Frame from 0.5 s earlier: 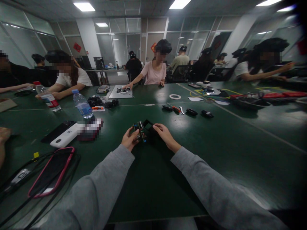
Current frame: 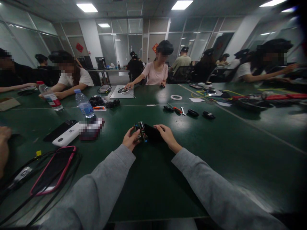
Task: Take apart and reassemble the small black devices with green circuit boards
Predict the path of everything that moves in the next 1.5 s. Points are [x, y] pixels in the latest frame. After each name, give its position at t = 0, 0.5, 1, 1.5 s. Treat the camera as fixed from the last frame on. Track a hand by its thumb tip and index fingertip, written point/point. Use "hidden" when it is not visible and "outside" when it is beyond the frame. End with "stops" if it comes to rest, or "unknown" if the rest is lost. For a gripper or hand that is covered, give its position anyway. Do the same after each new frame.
green circuit board: [141, 132] [137, 129] [150, 127] [150, 125]
left hand: [140, 130]/[136, 126] [139, 129]/[135, 127] [143, 131]/[144, 122] [149, 135]/[151, 129]
right hand: [157, 126]/[154, 127] [142, 142]/[139, 131] [148, 134]/[153, 119] [150, 131]/[155, 119]

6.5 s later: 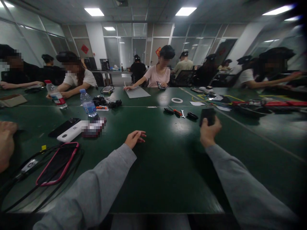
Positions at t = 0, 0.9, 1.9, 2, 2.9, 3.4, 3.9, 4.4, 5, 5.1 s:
green circuit board: [207, 117] [139, 133] stops
black plastic device case: [207, 118] [140, 135] stops
left hand: [142, 131]/[145, 133] [141, 130]/[141, 130] [139, 129]/[142, 130] [137, 128]/[141, 130] [133, 125]/[142, 129] stops
right hand: [206, 119]/[216, 116] [142, 144]/[147, 128] [147, 140]/[146, 131] [147, 140]/[147, 131] [146, 140]/[146, 131] [145, 140]/[146, 131] [144, 141]/[145, 131] [144, 141]/[145, 131] stops

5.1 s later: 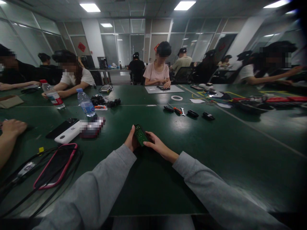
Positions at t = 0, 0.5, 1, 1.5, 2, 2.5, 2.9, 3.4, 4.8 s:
green circuit board: [140, 135] [142, 134] [146, 130] [144, 130] [144, 130] [145, 129] hidden hidden [139, 134]
black plastic device case: [141, 135] [143, 135] [147, 130] [148, 130] [148, 129] [150, 129] [142, 135] [141, 138] [156, 122]
left hand: [133, 125]/[143, 129] [137, 127]/[144, 130] [137, 126]/[143, 126] [142, 131]/[142, 128] [144, 133]/[142, 127] [148, 137]/[143, 125] [143, 132]/[145, 129] [133, 128]/[144, 129] [130, 126]/[140, 128]
right hand: [144, 143]/[143, 133] [146, 140]/[144, 132] [148, 136]/[150, 128] [148, 136]/[150, 127] [148, 136]/[151, 127] [150, 135]/[155, 124] [146, 142]/[144, 129] [141, 148]/[141, 131] [159, 127]/[162, 119]

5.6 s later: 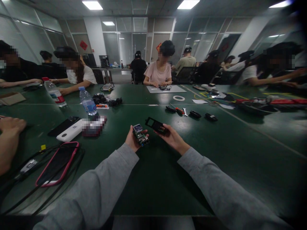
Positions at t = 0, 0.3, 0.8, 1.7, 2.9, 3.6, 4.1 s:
green circuit board: [141, 134] [141, 135] [141, 135] [143, 131] [150, 126] [154, 130] [156, 128]
black plastic device case: [157, 126] [157, 126] [157, 131] [159, 136] stops
left hand: [132, 126]/[143, 128] [132, 126]/[143, 128] [132, 125]/[143, 128] [133, 121]/[144, 119] [145, 128]/[138, 122] [147, 130]/[145, 124] [138, 124]/[139, 122]
right hand: [164, 125]/[162, 125] [164, 124]/[163, 126] [163, 126]/[163, 129] [146, 141]/[148, 126] [156, 130]/[153, 126] [153, 135]/[153, 128] [155, 134]/[156, 125]

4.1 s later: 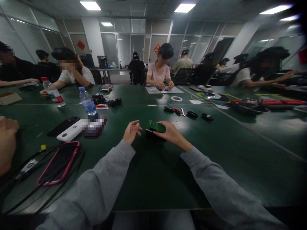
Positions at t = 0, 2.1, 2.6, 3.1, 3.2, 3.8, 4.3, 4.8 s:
green circuit board: [156, 127] hidden hidden [210, 113] [180, 116] [143, 135] stops
black plastic device case: [154, 135] hidden hidden [210, 115] [181, 118] [143, 137] stops

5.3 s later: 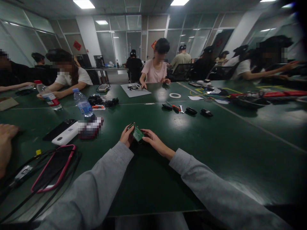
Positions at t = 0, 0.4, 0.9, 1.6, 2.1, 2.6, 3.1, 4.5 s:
black plastic device case: [139, 135] [139, 134] [142, 131] [146, 131] [144, 131] [147, 130] [159, 125] [153, 129]
left hand: [135, 126]/[134, 123] [135, 126]/[133, 123] [136, 127]/[133, 124] [138, 129]/[137, 125] [140, 129]/[142, 129] [138, 127]/[139, 127] [134, 126]/[137, 125] [128, 125]/[138, 126]
right hand: [143, 138]/[141, 130] [145, 137]/[142, 130] [148, 133]/[145, 128] [146, 132]/[146, 127] [146, 132]/[148, 126] [151, 128]/[151, 124] [161, 121]/[159, 121] [153, 126]/[151, 123]

